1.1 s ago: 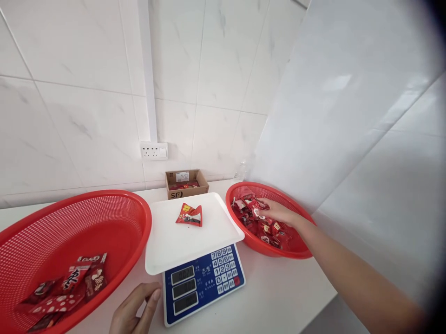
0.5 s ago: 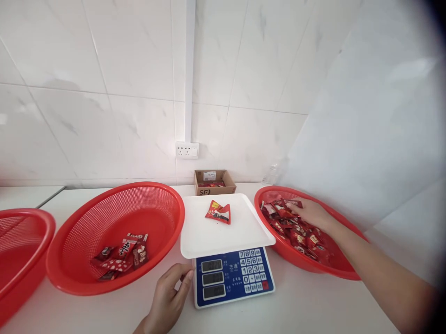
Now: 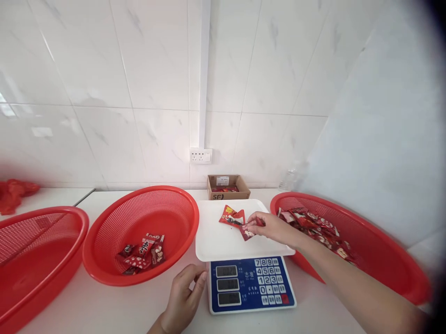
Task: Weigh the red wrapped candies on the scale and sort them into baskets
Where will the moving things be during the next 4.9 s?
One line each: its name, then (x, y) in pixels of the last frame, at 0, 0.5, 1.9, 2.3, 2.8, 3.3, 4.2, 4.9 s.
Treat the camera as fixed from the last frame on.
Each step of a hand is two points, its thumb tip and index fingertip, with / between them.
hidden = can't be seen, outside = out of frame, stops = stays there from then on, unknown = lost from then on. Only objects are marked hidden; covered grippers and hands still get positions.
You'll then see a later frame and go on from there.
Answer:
small bright red wrapped candy: hidden hidden hidden hidden hidden hidden (291, 216) (262, 224)
left hand: (205, 275)/(209, 280) (207, 274)/(211, 273) (203, 275)/(208, 272) (207, 283)/(211, 280) (213, 289)/(219, 288) (213, 288)/(219, 288) (216, 289)/(220, 289) (216, 289)/(221, 291)
right hand: (248, 224)/(250, 224) (246, 208)/(240, 201) (230, 235)/(226, 222) (279, 219)/(274, 208) unknown

